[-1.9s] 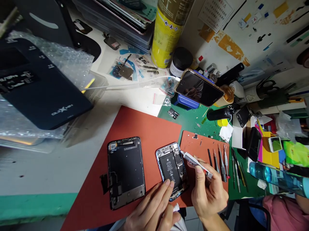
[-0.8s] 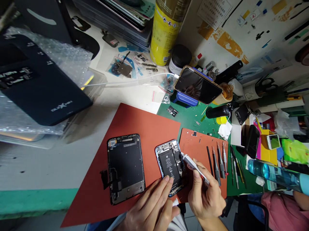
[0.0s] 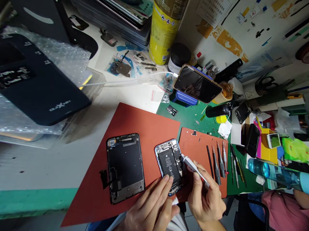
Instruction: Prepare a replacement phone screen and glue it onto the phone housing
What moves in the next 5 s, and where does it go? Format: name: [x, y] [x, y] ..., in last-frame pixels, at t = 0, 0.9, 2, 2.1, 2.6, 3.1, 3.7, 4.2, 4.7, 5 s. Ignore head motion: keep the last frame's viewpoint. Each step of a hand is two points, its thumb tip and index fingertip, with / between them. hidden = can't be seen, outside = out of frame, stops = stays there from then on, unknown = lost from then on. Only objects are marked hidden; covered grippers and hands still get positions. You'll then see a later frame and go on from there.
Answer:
glue tube: [194, 168] [196, 173] [197, 178] [197, 178] [198, 180] [199, 182] [200, 184] [201, 187] [202, 188] [202, 190]
right hand: [196, 175]/[197, 170] [195, 179]/[200, 175] [197, 184]/[204, 180] [197, 184]/[205, 181] [198, 186]/[205, 183] [199, 188]/[204, 184] [201, 190]/[206, 186] [201, 194]/[207, 188] [202, 193]/[209, 190] [202, 195]/[208, 191]

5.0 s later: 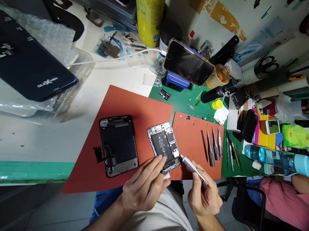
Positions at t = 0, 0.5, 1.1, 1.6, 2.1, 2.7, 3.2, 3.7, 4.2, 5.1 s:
open phone housing with battery: [164, 148] [164, 148] [164, 148] [164, 147] [164, 147] [165, 147] [170, 153] [172, 151] [189, 154] [177, 178]
glue tube: [194, 169] [194, 171] [195, 174] [196, 175] [196, 176] [207, 178] [190, 197] [189, 191] [210, 172] [185, 147]
small white tissue wad: [167, 176] [167, 176] [167, 176] [167, 176] [167, 175] [164, 180] [158, 122] [160, 117] [198, 128] [160, 188]
left hand: [168, 181]/[164, 177] [168, 180]/[165, 177] [168, 179]/[164, 177] [168, 179]/[164, 177] [168, 179]/[164, 176] [161, 183]/[163, 185] [158, 120]/[152, 129] [160, 116]/[154, 127] [203, 127]/[189, 135] [158, 194]/[175, 179]
right hand: [194, 174]/[198, 169] [194, 176]/[200, 171] [195, 178]/[200, 174] [195, 180]/[201, 175] [196, 181]/[202, 176] [211, 181]/[210, 176] [201, 193]/[194, 192] [201, 186]/[191, 183] [220, 171]/[211, 167] [195, 143]/[188, 143]

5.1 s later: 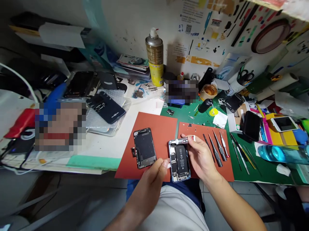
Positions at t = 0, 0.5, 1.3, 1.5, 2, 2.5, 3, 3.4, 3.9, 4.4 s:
small white tissue wad: [168, 166] [165, 177] hidden hidden hidden hidden hidden hidden hidden hidden
left hand: [167, 169]/[178, 161] [158, 179]/[165, 171] [173, 182]/[172, 182] [171, 183]/[172, 183] [172, 181]/[172, 182] [170, 182]/[172, 181] stops
right hand: [189, 136]/[187, 139] [189, 138]/[187, 140] [184, 144]/[182, 140] stops

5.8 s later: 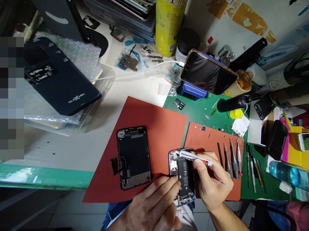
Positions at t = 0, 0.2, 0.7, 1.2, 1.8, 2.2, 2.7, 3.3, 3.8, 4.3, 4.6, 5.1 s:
glue tube: [194, 158] [194, 158] [196, 158] [197, 159] [198, 159] [199, 158] [200, 158] [201, 158] [202, 159] [204, 158] stops
left hand: [172, 230]/[173, 212] [175, 228]/[173, 213] [175, 228]/[172, 213] [175, 226]/[173, 211] [175, 226]/[172, 212] [175, 223]/[174, 210] [176, 225]/[173, 210] [175, 220]/[174, 209] stops
right hand: [196, 161]/[196, 158] [197, 162]/[196, 158] [198, 161]/[197, 158] [199, 162]/[199, 158] [200, 162]/[200, 158] [201, 161]/[201, 158] [202, 161]/[202, 159] [203, 162]/[204, 160] [204, 161]/[204, 159] [204, 161]/[205, 159] stops

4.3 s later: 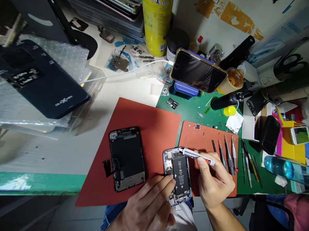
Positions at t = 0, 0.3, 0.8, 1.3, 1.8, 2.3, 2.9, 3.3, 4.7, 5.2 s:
glue tube: [197, 157] [198, 157] [199, 157] [200, 158] [201, 158] [202, 159] [202, 159] [203, 159] [203, 164] [203, 166]
left hand: [169, 219]/[169, 209] [168, 219]/[169, 209] [168, 219]/[167, 210] [168, 219]/[168, 210] [169, 221]/[167, 210] [169, 219]/[167, 210] [169, 219]/[166, 210] [167, 215]/[167, 209] stops
right hand: [199, 159]/[199, 157] [199, 159]/[200, 157] [200, 160]/[201, 157] [201, 160]/[201, 157] [202, 161]/[203, 156] [203, 160]/[203, 158] [203, 160]/[204, 158] [205, 160]/[205, 159] [204, 168]/[207, 163] [205, 170]/[207, 166]

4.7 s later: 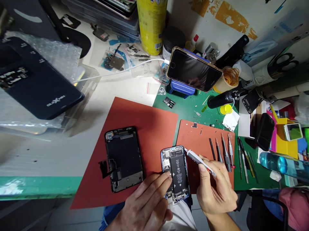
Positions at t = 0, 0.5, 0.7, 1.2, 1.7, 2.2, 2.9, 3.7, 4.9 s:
glue tube: [200, 162] [200, 164] [200, 164] [199, 166] [199, 167] [198, 170] [198, 172] [199, 175] [199, 178]
right hand: [201, 165]/[204, 161] [202, 168]/[204, 164] [202, 169]/[203, 164] [202, 171]/[202, 166] [200, 172]/[204, 168] [200, 175]/[201, 170] [200, 178]/[202, 172] [202, 181]/[202, 176] [203, 184]/[205, 181]

